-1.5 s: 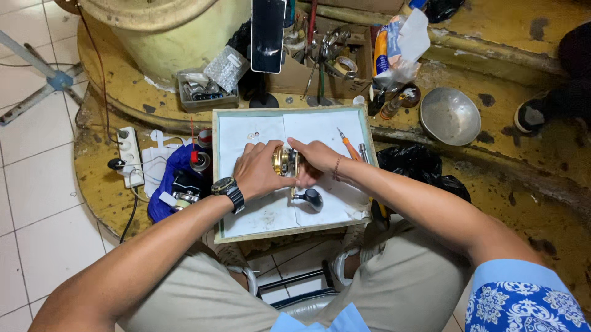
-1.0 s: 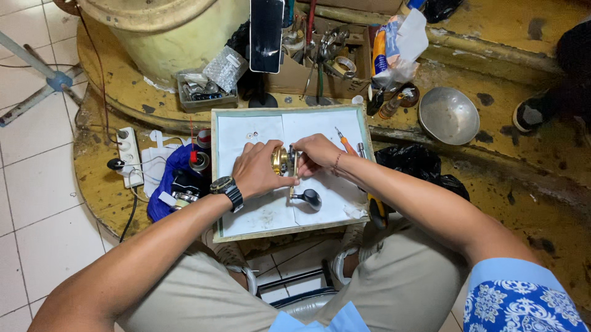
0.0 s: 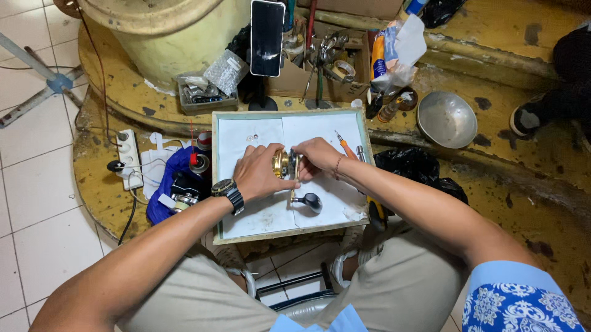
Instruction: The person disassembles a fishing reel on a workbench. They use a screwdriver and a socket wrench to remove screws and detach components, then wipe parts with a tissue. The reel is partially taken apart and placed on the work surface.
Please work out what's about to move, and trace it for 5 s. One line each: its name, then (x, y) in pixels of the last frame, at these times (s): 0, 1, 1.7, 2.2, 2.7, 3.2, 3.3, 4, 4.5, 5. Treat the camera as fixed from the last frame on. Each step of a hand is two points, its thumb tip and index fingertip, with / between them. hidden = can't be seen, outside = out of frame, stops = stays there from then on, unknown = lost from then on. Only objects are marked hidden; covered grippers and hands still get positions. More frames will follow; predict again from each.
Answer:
right hand: (292, 149)/(292, 157) (288, 153)/(288, 153) (279, 166)/(285, 145) (280, 163)/(288, 145) (288, 145)/(291, 160) (286, 150)/(289, 150) (288, 146)/(290, 157) (289, 145)/(289, 159) (290, 170)/(290, 151) (291, 149)/(291, 149)

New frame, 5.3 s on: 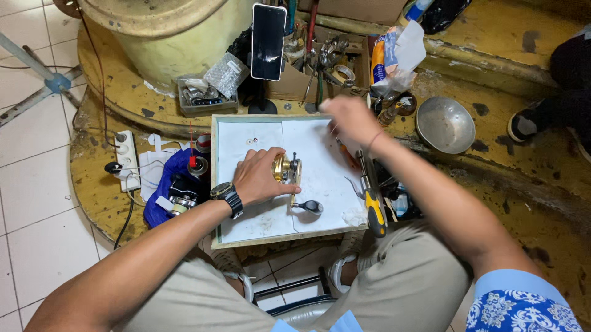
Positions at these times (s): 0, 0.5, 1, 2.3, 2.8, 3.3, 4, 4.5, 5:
dark star drag wheel: (294, 166) (298, 167) (296, 164) (315, 172) stops
thin metal washer: hidden hidden hidden (337, 159) (337, 159) (337, 159) (337, 159) (336, 161) (300, 151)
right hand: (325, 103)/(323, 112) (367, 108)/(364, 106) (362, 104)/(361, 104) (416, 65)/(417, 60) (404, 81)/(405, 80) (387, 92)/(384, 95) (342, 146)/(341, 143) (336, 164)/(338, 160) (276, 145)/(276, 141)

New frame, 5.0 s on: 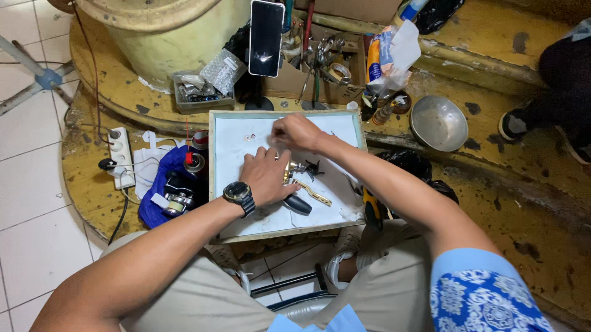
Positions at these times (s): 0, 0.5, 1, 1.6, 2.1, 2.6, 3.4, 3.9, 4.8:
gold crank handle with black knob: (303, 198) (303, 198) (303, 198) (303, 198) (303, 198) (303, 198) (303, 198) (303, 198) (317, 175)
dark star drag wheel: (313, 170) (313, 170) (312, 168) (318, 155) (314, 151) (309, 140) (267, 127) stops
thin metal washer: (299, 147) (259, 137) stops
left hand: (297, 188)/(286, 155) (292, 186)/(286, 150) (290, 191)/(286, 148) (288, 174)/(280, 144) (287, 154)/(292, 146) (298, 149)/(301, 136) (225, 106)/(224, 100) (277, 160)/(271, 139) (281, 197)/(291, 152)
right hand: (274, 141)/(273, 137) (277, 134)/(277, 136) (322, 176)/(322, 172) (329, 156)/(327, 153) (328, 152)/(326, 149) (320, 142)/(320, 147) (279, 130)/(278, 128) (304, 145)/(302, 147) (321, 153)/(326, 155)

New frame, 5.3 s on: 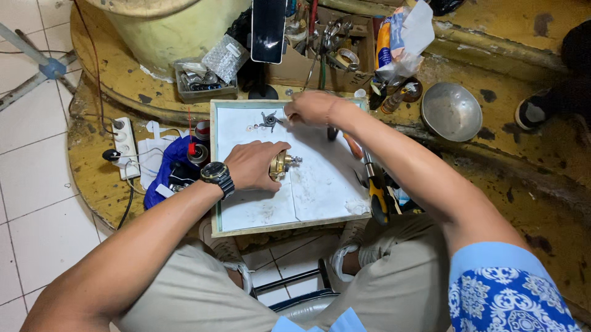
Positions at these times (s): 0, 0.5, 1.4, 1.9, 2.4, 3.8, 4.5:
gold crank handle with black knob: (325, 127) (284, 127) (307, 115) stops
small silver ring washer: hidden hidden hidden (292, 154) (293, 137) (258, 132) (258, 132)
left hand: (277, 187)/(286, 149) (273, 187)/(284, 148) (277, 190)/(284, 149) (278, 186)/(279, 147) (272, 194)/(279, 150) (285, 195)/(294, 152) (291, 197)/(297, 155)
right hand: (291, 123)/(292, 120) (278, 124)/(286, 126) (306, 164)/(300, 150) (291, 160)/(288, 144) (291, 142)/(289, 133) (313, 163)/(304, 154) (305, 167)/(301, 159)

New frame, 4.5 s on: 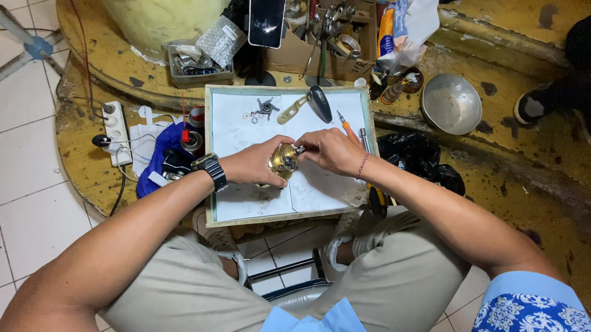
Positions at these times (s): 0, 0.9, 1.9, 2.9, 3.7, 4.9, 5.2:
gold fishing reel body: (283, 160) (285, 161) (286, 160) (284, 164) (289, 158) (293, 194) (291, 179)
crumpled white tissue: (355, 198) (355, 198) (344, 184) (309, 161) (302, 119) (317, 170) (331, 141)
left hand: (289, 188)/(296, 144) (290, 189)/(295, 147) (291, 188)/(296, 147) (289, 184)/(295, 152) (309, 179)/(298, 121) (295, 224)/(322, 176) (296, 209)/(316, 154)
right hand: (304, 157)/(300, 148) (304, 153)/(314, 154) (347, 187)/(350, 188) (302, 149)/(307, 148) (312, 131)/(297, 128) (324, 188)/(320, 181) (331, 156)/(331, 144)

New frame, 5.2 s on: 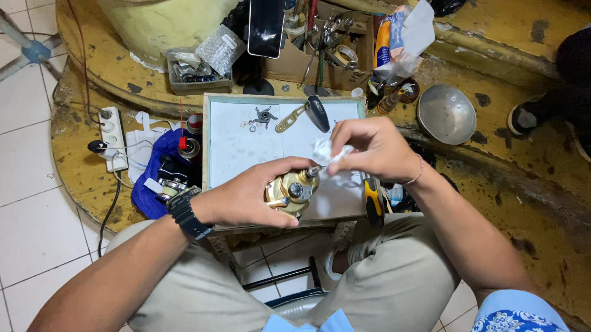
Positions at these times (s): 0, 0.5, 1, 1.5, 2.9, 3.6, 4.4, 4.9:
gold fishing reel body: (290, 191) (285, 170) (272, 155) (261, 145) (272, 158) (279, 168) (279, 168) (280, 174)
crumpled white tissue: (330, 155) (315, 151) (349, 188) (356, 213) stops
left hand: (294, 221)/(315, 166) (297, 197)/(299, 137) (287, 183)/(282, 128) (274, 170)/(271, 122) (278, 187)/(282, 132) (285, 186)/(289, 139) (286, 194)/(288, 150) (287, 189)/(291, 149)
right hand: (329, 168)/(329, 156) (309, 146)/(312, 144) (342, 164)/(344, 165) (324, 170)/(320, 169) (309, 153)/(305, 144) (299, 147)/(303, 145) (295, 155)/(294, 146) (292, 157)/(289, 149)

